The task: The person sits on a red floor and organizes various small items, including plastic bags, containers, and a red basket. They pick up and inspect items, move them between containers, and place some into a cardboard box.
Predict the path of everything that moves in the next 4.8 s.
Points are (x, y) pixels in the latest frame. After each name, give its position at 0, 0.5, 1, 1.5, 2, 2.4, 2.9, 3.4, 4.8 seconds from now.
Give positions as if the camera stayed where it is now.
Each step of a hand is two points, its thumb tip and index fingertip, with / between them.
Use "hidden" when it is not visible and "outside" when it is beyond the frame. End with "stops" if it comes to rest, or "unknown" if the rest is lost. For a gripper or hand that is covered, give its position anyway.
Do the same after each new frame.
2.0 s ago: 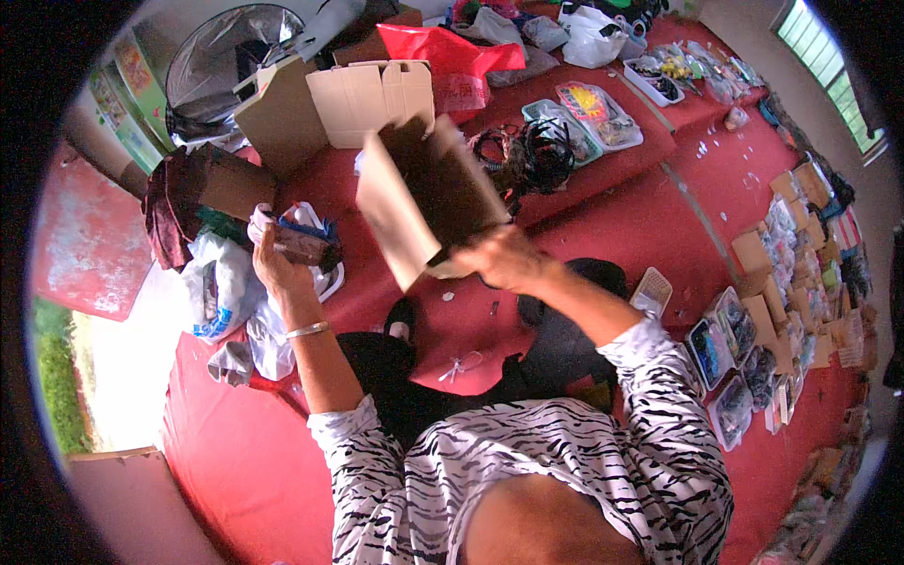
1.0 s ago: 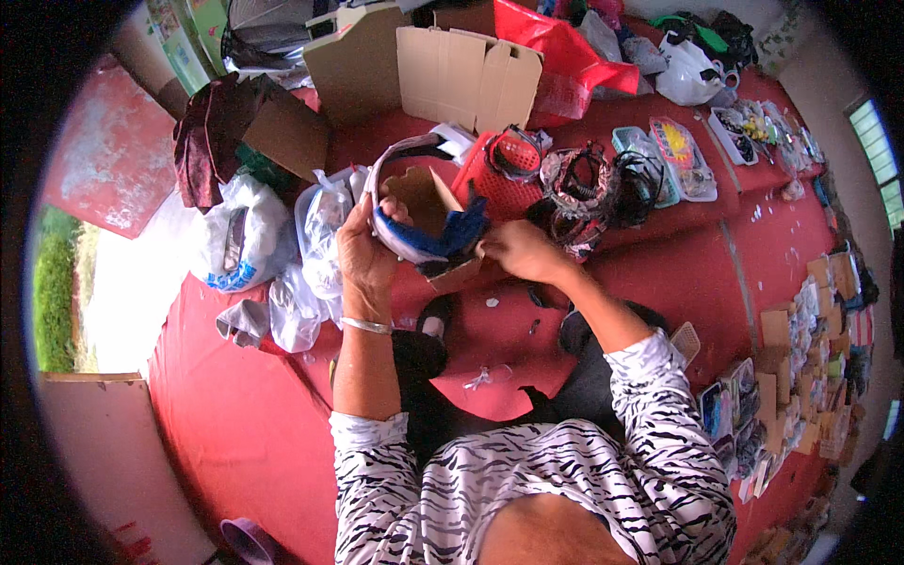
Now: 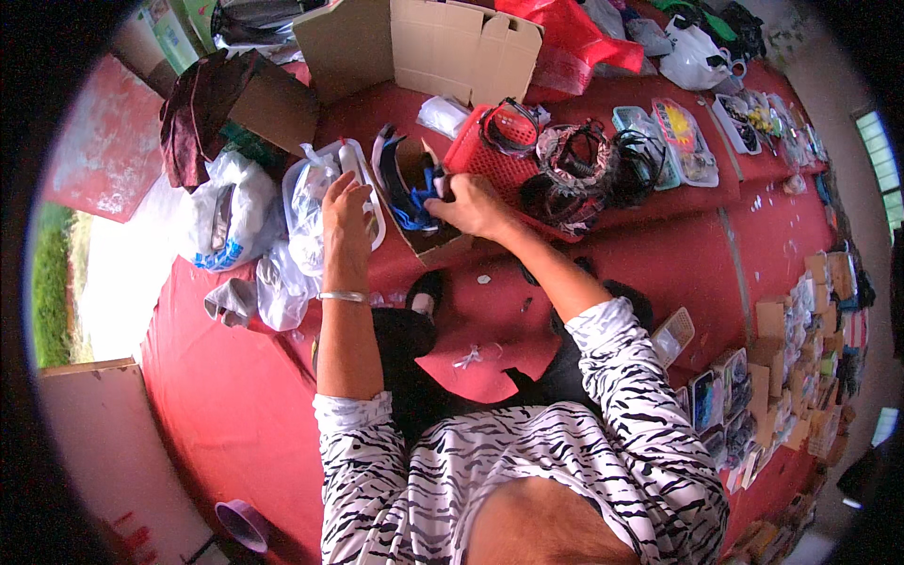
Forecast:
small open cardboard box: (422, 208) (408, 195) (418, 192) (426, 199) (428, 201) (422, 204) (411, 205) (411, 198) (426, 201)
bunch of blue and pale pink headbands: (408, 184) (407, 217) (400, 214) (413, 215) (413, 215) (413, 215) hidden hidden hidden
bunch of patterned fabric headbands: (576, 155) (576, 155) (576, 155) (576, 155) (577, 156) (513, 139) (411, 182) (412, 198) (432, 208)
left hand: (364, 185)/(355, 172) (372, 211)/(361, 203) (401, 236)/(392, 212) (402, 248)/(401, 228) (401, 236)/(396, 208) (401, 244)/(397, 235) (407, 248)/(397, 242) stops
right hand: (427, 206)/(450, 203) (432, 238)/(435, 234) (425, 233)/(426, 233) (582, 162)/(595, 162) (608, 158)/(616, 163) (557, 152)/(562, 142) (426, 210)/(447, 181) (433, 208)/(439, 197) (567, 205)/(559, 202)

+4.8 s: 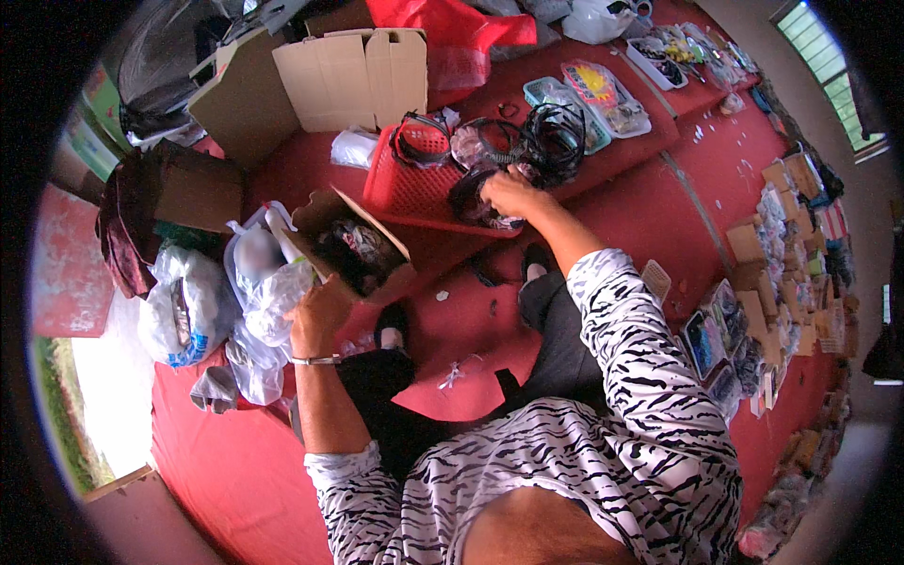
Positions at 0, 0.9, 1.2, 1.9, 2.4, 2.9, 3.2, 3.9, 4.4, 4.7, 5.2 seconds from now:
bunch of dark maroon headbands: (483, 196) (440, 165) (378, 178) (315, 200) (347, 208) (361, 224) (361, 172) (354, 232) (348, 234) (344, 237) (351, 237)
left hand: (343, 296)/(334, 294) (323, 271)/(315, 230) (327, 227)/(315, 221) (296, 219)/(299, 214) (343, 257)/(318, 262) (334, 305)/(330, 302) (337, 304)/(333, 299) (354, 292)/(353, 289) (349, 275)/(356, 277) stops
right hand: (498, 200)/(490, 199) (467, 188)/(460, 185) (437, 210)/(428, 206) (359, 233)/(366, 216) (372, 233)/(402, 226) (383, 228)/(408, 219) (369, 201)/(400, 200) (368, 240)/(394, 235) (351, 271)/(367, 262) (347, 264)/(365, 248) (365, 266)/(366, 262)

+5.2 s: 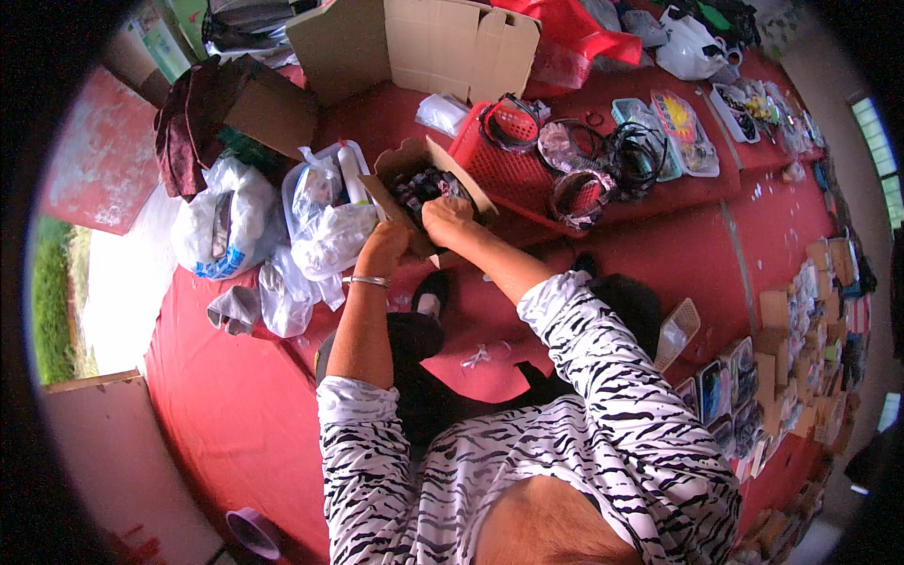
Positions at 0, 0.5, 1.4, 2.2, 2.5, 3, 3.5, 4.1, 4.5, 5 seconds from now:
bunch of pink braided headbands: (581, 196) (581, 196) (584, 199) (576, 188) (578, 188) (580, 162) (543, 177) (516, 143) (491, 146) (501, 140)
left hand: (419, 230)/(422, 239) (411, 240)/(409, 246) (411, 226)/(373, 190) (505, 267)/(504, 259) (498, 268)/(495, 263) (540, 240)/(524, 223) (527, 207)/(536, 203) (484, 181)/(494, 181) (371, 196)/(357, 184) (383, 201)/(373, 188)
right hand: (433, 226)/(434, 222) (419, 219)/(419, 222) (592, 203)/(606, 209) (548, 198)/(569, 197) (589, 190)/(590, 186) (619, 193)/(612, 174) (581, 198)/(573, 182) (550, 160)/(559, 156) (505, 163)/(519, 150) (504, 152)/(525, 146)

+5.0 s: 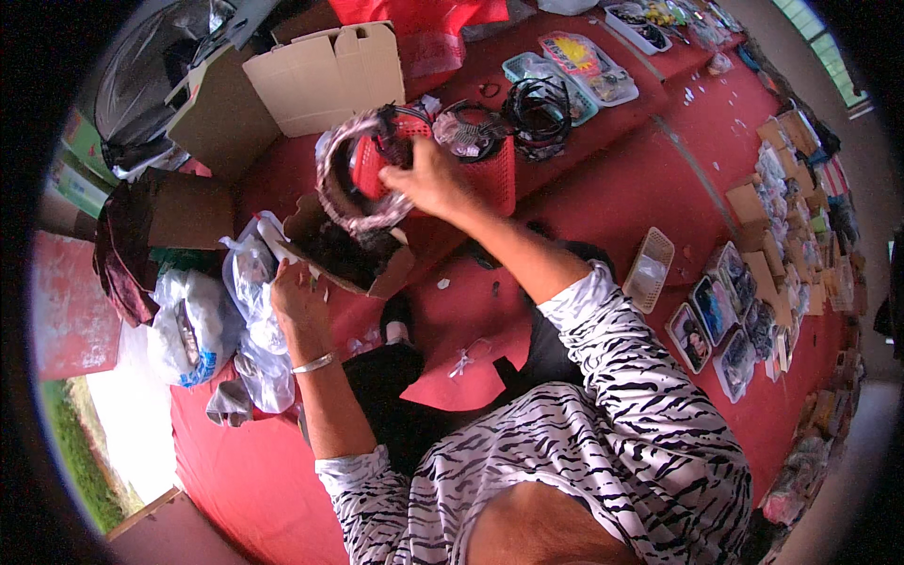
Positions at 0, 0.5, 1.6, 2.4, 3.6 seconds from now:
bunch of pink braided headbands: (367, 169) (476, 153) (459, 182) stops
small bunch of thin black headbands: (403, 130) (403, 130) (412, 109) (360, 184) (354, 221)
left hand: (299, 267)/(289, 256) (307, 264)/(295, 252) (319, 243)/(314, 231) (335, 223)/(348, 216) (392, 258)/(355, 239)
right hand: (383, 174)/(405, 156) (491, 162)/(503, 144) (430, 102)/(442, 104) (388, 183)/(392, 183) (368, 243)/(378, 230)

